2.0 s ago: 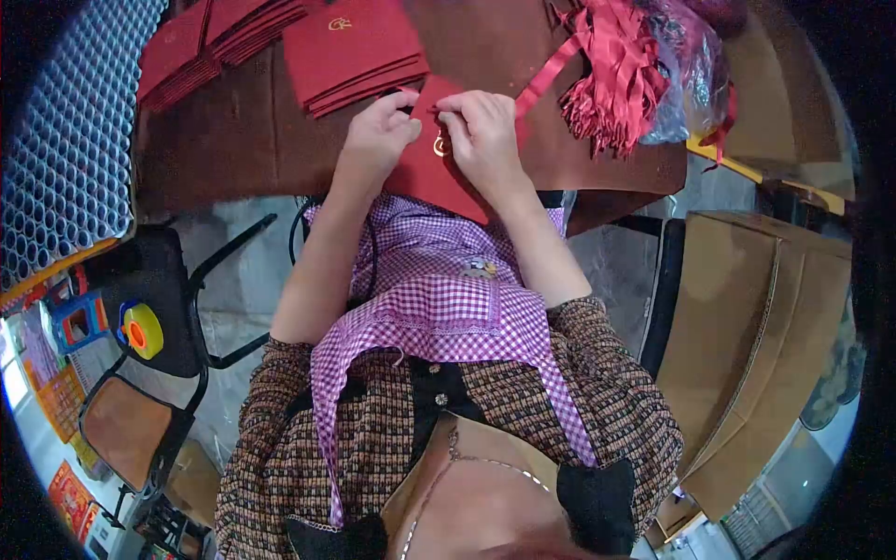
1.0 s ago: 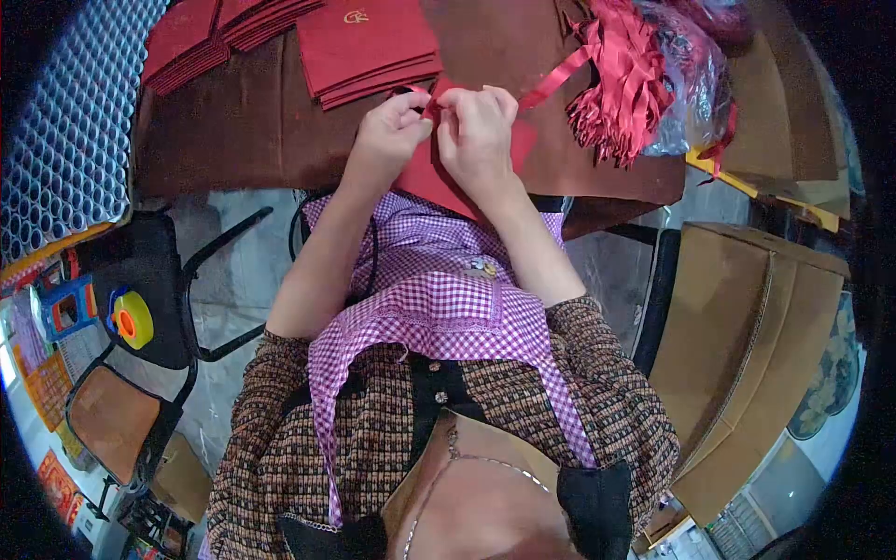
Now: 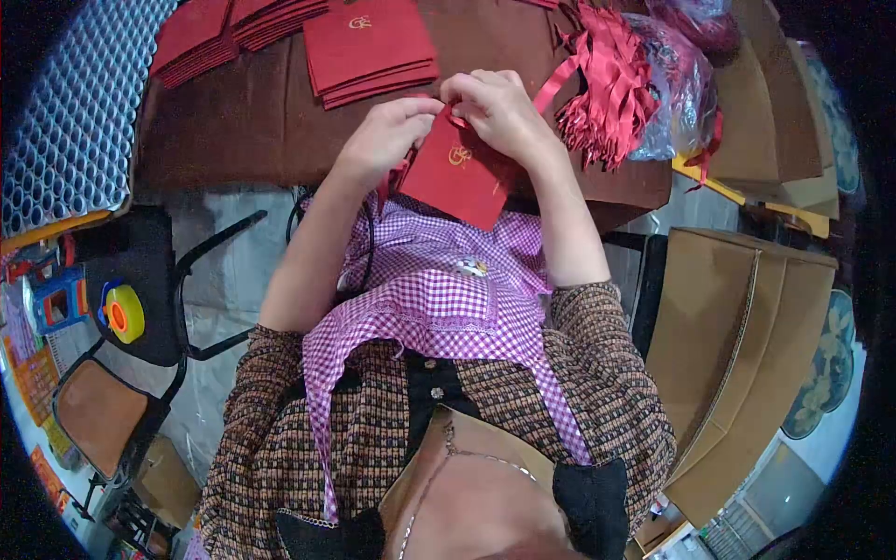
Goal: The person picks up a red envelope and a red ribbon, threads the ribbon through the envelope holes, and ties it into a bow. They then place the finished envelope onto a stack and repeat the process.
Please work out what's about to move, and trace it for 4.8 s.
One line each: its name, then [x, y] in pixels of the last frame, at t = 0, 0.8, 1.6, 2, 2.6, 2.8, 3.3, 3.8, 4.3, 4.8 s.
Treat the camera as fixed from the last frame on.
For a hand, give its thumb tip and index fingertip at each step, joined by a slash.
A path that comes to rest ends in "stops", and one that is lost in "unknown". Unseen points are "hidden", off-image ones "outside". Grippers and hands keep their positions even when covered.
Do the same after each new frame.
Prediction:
red envelope with gold logo: [459, 168] [474, 169] [477, 167] [474, 166] [475, 147] [475, 140] [474, 143] [473, 143] [465, 141] [468, 129]
red satin ribbon: [459, 120] [462, 116] [484, 125] [487, 126] [479, 104] [479, 99] [508, 95] [511, 109] [467, 105] [463, 104]
left hand: [427, 124]/[437, 109] [379, 97]/[389, 100] [433, 152]/[418, 147] [431, 137]/[420, 136] [424, 129]/[414, 130] [425, 129]/[413, 133] [419, 127]/[411, 128] [422, 124]/[415, 132] [413, 139]/[415, 130] [414, 152]/[430, 132]
right hand: [463, 103]/[451, 93] [482, 110]/[477, 102] [534, 79]/[554, 87] [518, 84]/[540, 86] [537, 90]/[540, 81] [538, 111]/[533, 96] [589, 119]/[570, 89] [581, 123]/[574, 113] [474, 137]/[473, 129] [454, 146]/[459, 141]

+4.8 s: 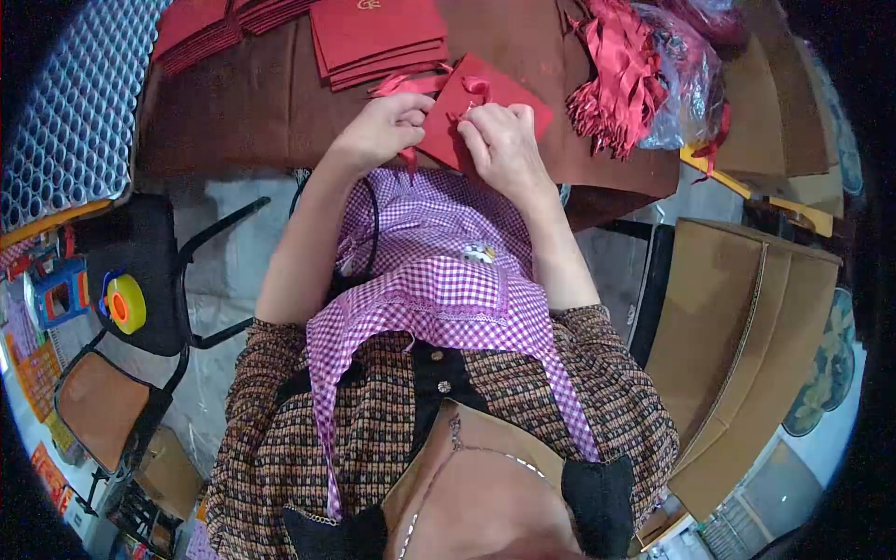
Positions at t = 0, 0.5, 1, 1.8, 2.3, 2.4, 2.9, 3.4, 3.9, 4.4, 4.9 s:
left hand: [424, 134]/[439, 115] [425, 135]/[438, 110] [436, 121]/[430, 111] [430, 119]/[426, 117] [424, 125]/[428, 118] [424, 122]/[424, 116] [430, 120]/[425, 112] [437, 126]/[436, 101] stops
right hand: [465, 128]/[469, 124] [454, 133]/[459, 133] [458, 130]/[466, 138] [447, 131]/[458, 128] [442, 133]/[455, 135] [444, 132]/[453, 137] [447, 135]/[456, 139] [462, 125]/[471, 123] [458, 127]/[468, 122] [453, 125]/[465, 127] [451, 130]/[462, 129]

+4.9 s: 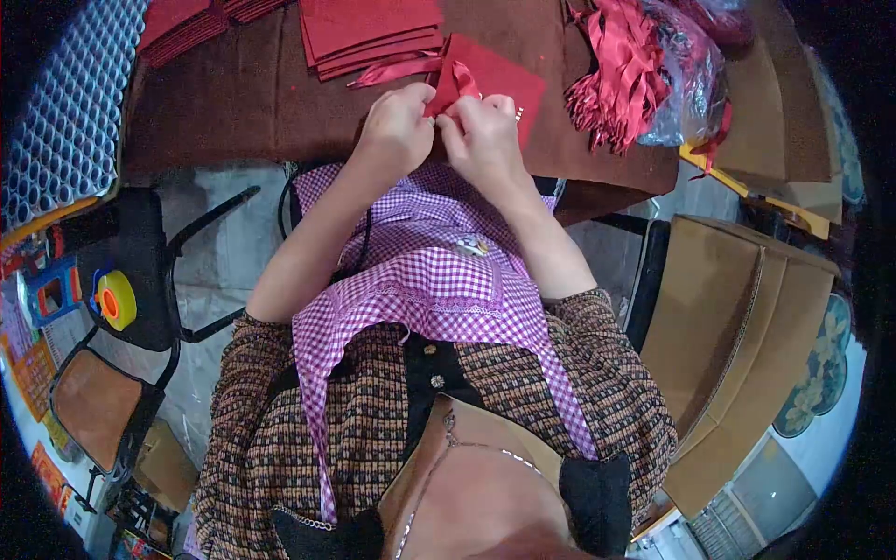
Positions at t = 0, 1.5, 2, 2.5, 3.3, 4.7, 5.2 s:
red envelope with gold logo: [482, 95] [494, 193] [493, 206] [498, 175] [498, 193] outside outside
red satin ribbon: [463, 80] [489, 184] [489, 201] [466, 117] [480, 130] outside outside
left hand: [427, 118]/[424, 93] [445, 137]/[442, 139] [448, 163]/[443, 160] [388, 100]/[395, 117] [452, 144]/[468, 132] [421, 11]/[449, 14] [383, 66]/[392, 76]
right hand: [443, 122]/[455, 121] [493, 141]/[489, 137] [482, 161]/[473, 156] [492, 128]/[486, 119] [469, 87]/[473, 91] [605, 33]/[577, 0] outside

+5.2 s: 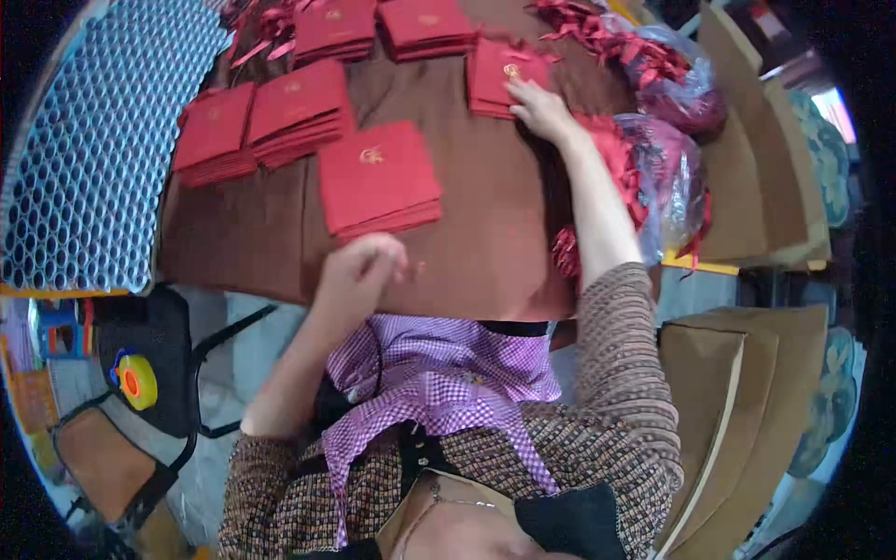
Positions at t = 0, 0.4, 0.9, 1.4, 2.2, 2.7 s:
red envelope with gold logo: [508, 80] [508, 75] [526, 126] [526, 126] hidden hidden
red envelope with gold logo: [378, 171] [380, 172] [388, 180] [417, 217] [471, 283] [471, 286]
red satin ribbon: hidden hidden hidden [577, 239] [548, 232] [552, 229]
left hand: [393, 252]/[400, 259] [383, 147]/[368, 128] [388, 155]/[368, 134] [391, 176]/[383, 156] [443, 263]/[443, 241] [446, 265]/[442, 246]
right hand: [513, 109]/[508, 84] [531, 107]/[527, 81] [569, 256]/[564, 238] [583, 231]/[579, 225] [481, 253]/[476, 247] [493, 230]/[494, 220]

